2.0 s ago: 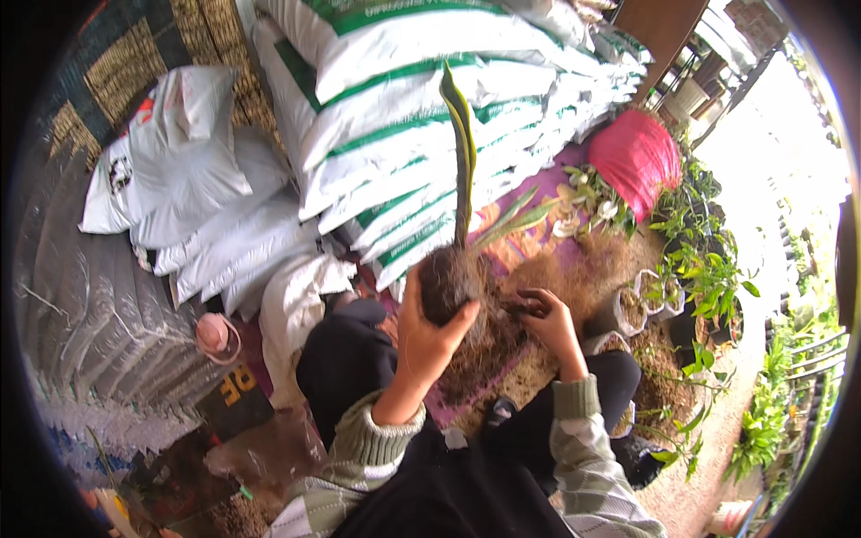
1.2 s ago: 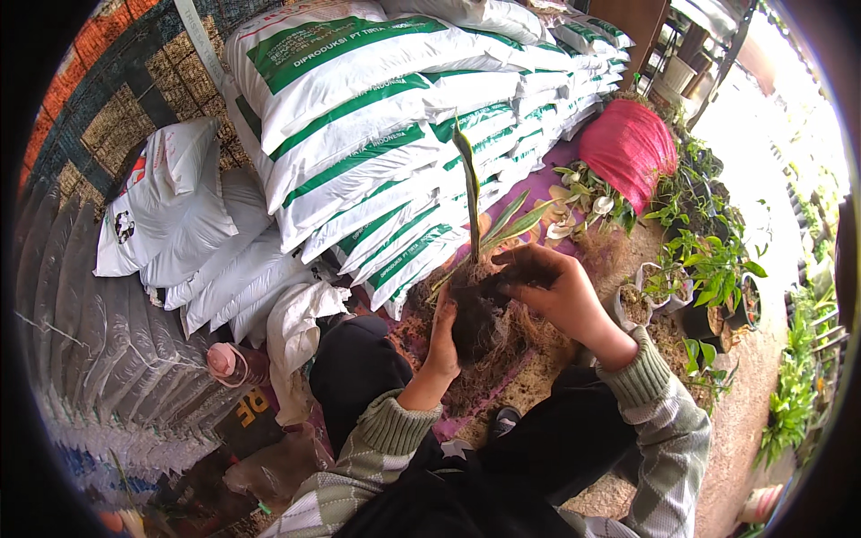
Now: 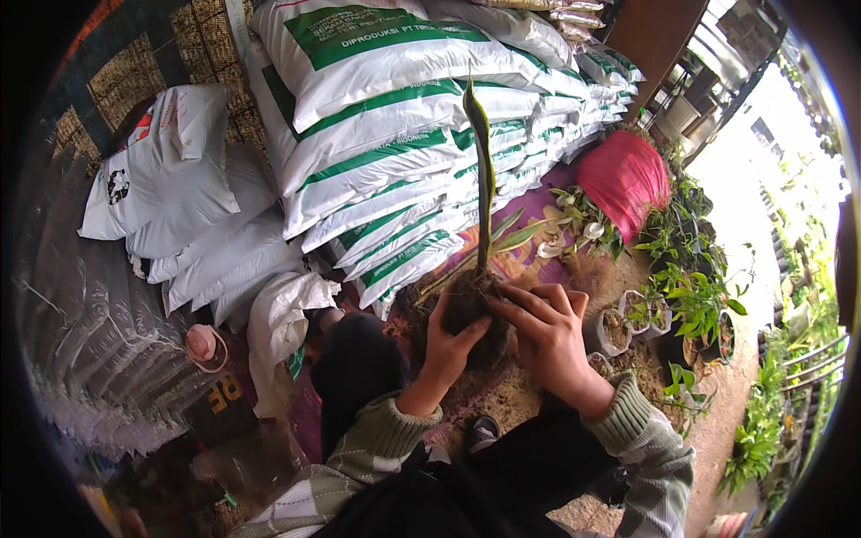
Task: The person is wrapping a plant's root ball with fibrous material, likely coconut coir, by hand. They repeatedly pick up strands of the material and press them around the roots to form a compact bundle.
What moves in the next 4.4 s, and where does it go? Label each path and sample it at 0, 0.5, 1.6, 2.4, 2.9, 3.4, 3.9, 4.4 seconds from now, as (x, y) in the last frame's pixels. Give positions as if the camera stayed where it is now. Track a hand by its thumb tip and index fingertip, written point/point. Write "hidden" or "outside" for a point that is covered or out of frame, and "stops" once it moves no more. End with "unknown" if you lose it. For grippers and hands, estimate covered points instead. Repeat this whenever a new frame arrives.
left hand: (486, 316)/(472, 281) (475, 326)/(483, 300) (481, 319)/(463, 286) (487, 321)/(470, 286) (496, 320)/(474, 283) (502, 324)/(480, 284) (502, 327)/(479, 282) (498, 319)/(480, 287)
right hand: (524, 331)/(494, 301) (547, 321)/(514, 293) (526, 332)/(491, 302) (525, 319)/(496, 300) (537, 311)/(506, 284) (528, 312)/(497, 289) (519, 331)/(493, 308) (535, 319)/(507, 299)

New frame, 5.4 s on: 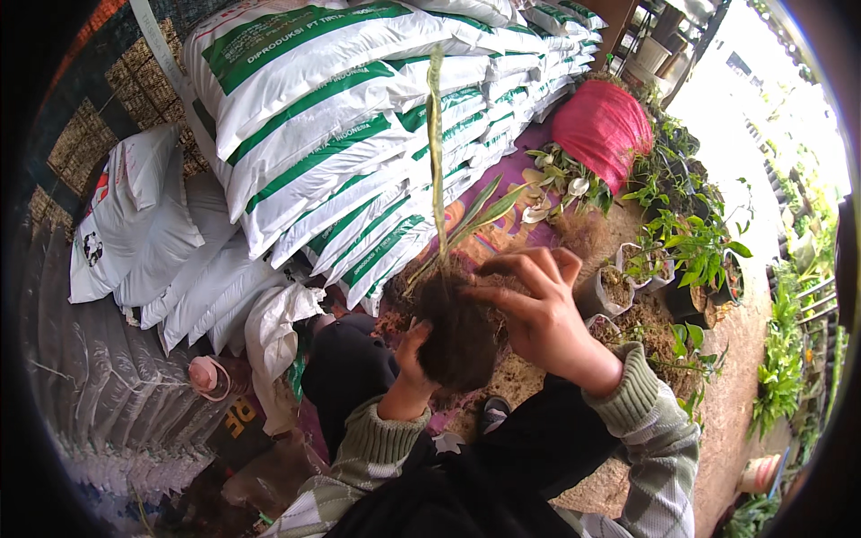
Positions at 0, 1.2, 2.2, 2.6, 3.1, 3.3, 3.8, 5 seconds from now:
snake plant with soil root ball: (455, 320) (453, 319) (439, 317) (444, 315) (448, 312) (448, 306) (442, 307) (445, 300)
left hand: (400, 321)/(453, 296) (409, 326)/(451, 287) (405, 316)/(441, 291) (404, 309)/(444, 287) (428, 311)/(452, 294) (442, 311)/(447, 282) (426, 303)/(439, 284) (417, 302)/(434, 284)
right hand: (518, 305)/(480, 288) (519, 340)/(490, 342) (474, 332)/(459, 273) (475, 330)/(460, 281) (472, 318)/(461, 292) (476, 290)/(463, 280) (473, 318)/(456, 294) (490, 331)/(471, 284)

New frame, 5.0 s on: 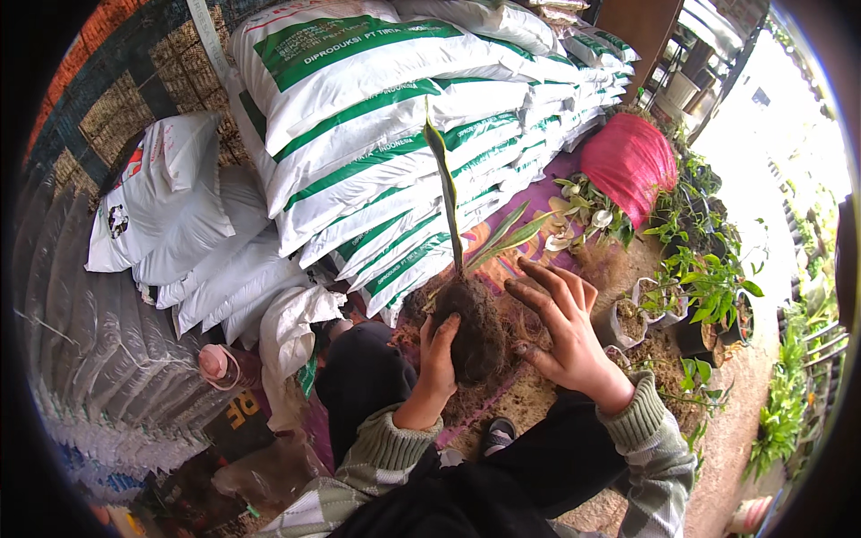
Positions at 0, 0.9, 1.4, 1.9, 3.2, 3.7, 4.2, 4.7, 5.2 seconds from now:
snake plant with soil root ball: (471, 317) (477, 322) (472, 322) (469, 325) (489, 345) (471, 335) (474, 312) stops
left hand: (444, 316)/(461, 300) (446, 314)/(468, 301) (440, 319)/(453, 310) (456, 323)/(460, 308) (491, 386)/(487, 313) (477, 352)/(472, 312) (495, 341)/(465, 296) (496, 345)/(470, 297) (494, 343)/(470, 303)
right hand: (514, 350)/(502, 303) (508, 387)/(490, 322) (564, 302)/(572, 244) (544, 350)/(539, 281) (548, 344)/(512, 317) (561, 325)/(525, 272) (523, 341)/(480, 319) (534, 346)/(501, 317) (538, 329)/(506, 295)

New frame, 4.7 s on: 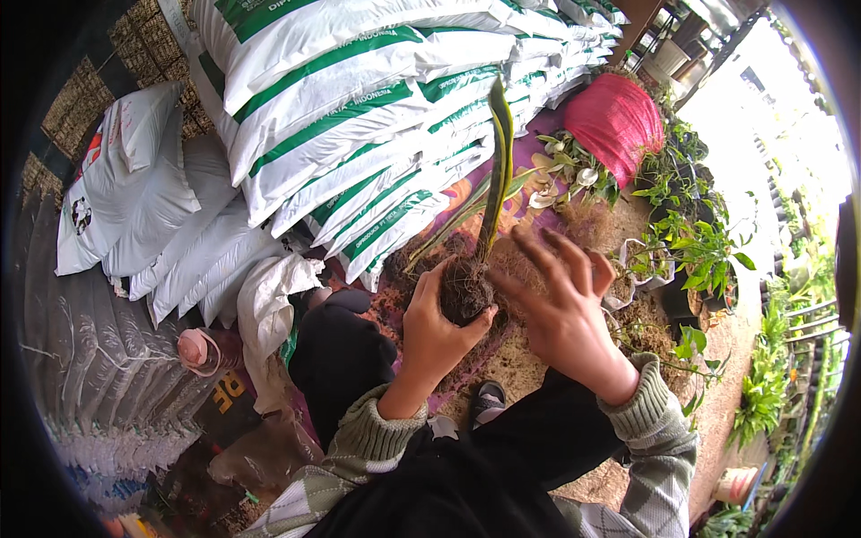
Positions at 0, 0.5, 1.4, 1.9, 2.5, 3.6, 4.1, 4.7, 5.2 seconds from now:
snake plant with soil root ball: (467, 282) (468, 283) (448, 298) (452, 329) (447, 328) (454, 302) (450, 299) (457, 294) (457, 291)
left hand: (490, 312)/(461, 260) (489, 310)/(461, 267) (449, 315)/(448, 278) (406, 329)/(472, 292) (388, 328)/(485, 299) (416, 293)/(460, 280) (412, 294)/(455, 273) (416, 288)/(457, 271) (425, 287)/(453, 274)
right hand: (532, 313)/(497, 282) (537, 296)/(502, 258) (537, 293)/(492, 255) (535, 310)/(490, 291) (530, 310)/(484, 286) (524, 304)/(482, 285) (527, 294)/(483, 267) (527, 309)/(489, 286) (525, 327)/(484, 310)

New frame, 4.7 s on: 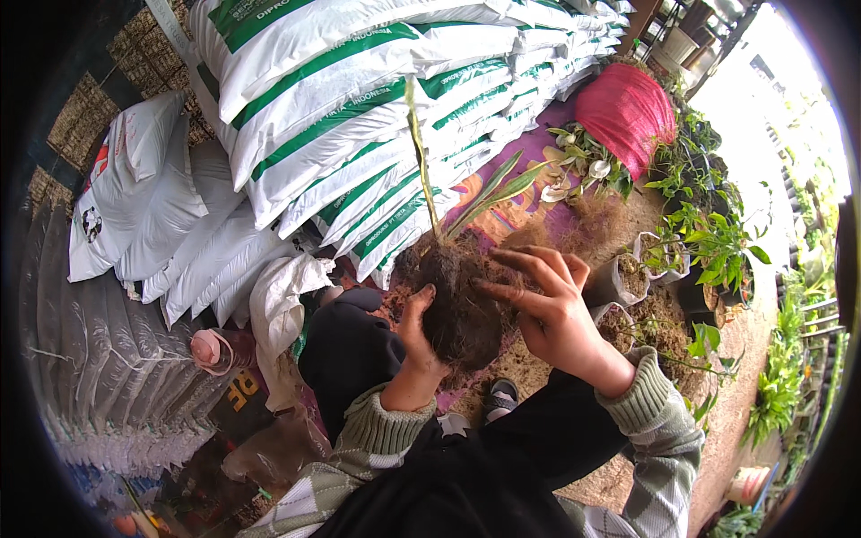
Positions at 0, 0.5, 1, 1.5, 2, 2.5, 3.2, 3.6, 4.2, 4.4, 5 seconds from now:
snake plant with soil root ball: (457, 293) (456, 290) (468, 295) (470, 282) (471, 285) (420, 292) (400, 292) (386, 289) (417, 278) (436, 290) (463, 284)
left hand: (416, 287)/(458, 269) (425, 286)/(453, 273) (472, 303)/(463, 270) (489, 310)/(461, 263) (493, 313)/(464, 265) (440, 306)/(417, 266) (411, 307)/(381, 267) (399, 305)/(369, 264) (431, 295)/(412, 260) (450, 302)/(434, 267) (474, 303)/(461, 275)
right hand: (529, 307)/(488, 285) (528, 326)/(483, 309) (537, 311)/(494, 292) (522, 321)/(478, 303) (532, 307)/(499, 280) (546, 292)/(537, 264) (487, 308)/(487, 285) (487, 302)/(490, 287) (482, 304)/(485, 296) (479, 299)/(479, 294) (477, 326)/(482, 315)

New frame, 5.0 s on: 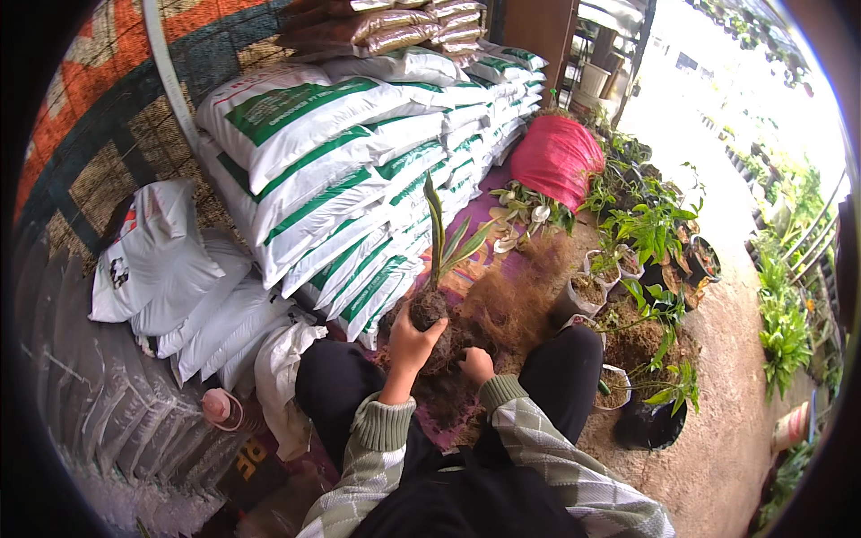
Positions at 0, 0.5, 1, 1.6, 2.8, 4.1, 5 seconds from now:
snake plant with soil root ball: (429, 309) (427, 323) (428, 324) (429, 316) (385, 237) (452, 249) (436, 237)
clump of dark soil: hidden hidden (460, 357) hidden (426, 255) (471, 229) hidden
left hand: (440, 321)/(426, 304) (437, 334)/(417, 315) (443, 332)/(423, 317) (441, 323)/(428, 306) (400, 245)/(387, 231) (420, 248)/(439, 253) (439, 246)/(436, 239)
right hand: (458, 365)/(460, 356) (461, 385)/(464, 379) (454, 360)/(455, 352) (443, 330)/(450, 314) (432, 259)/(427, 249) (470, 231)/(469, 219) (452, 232)/(450, 217)

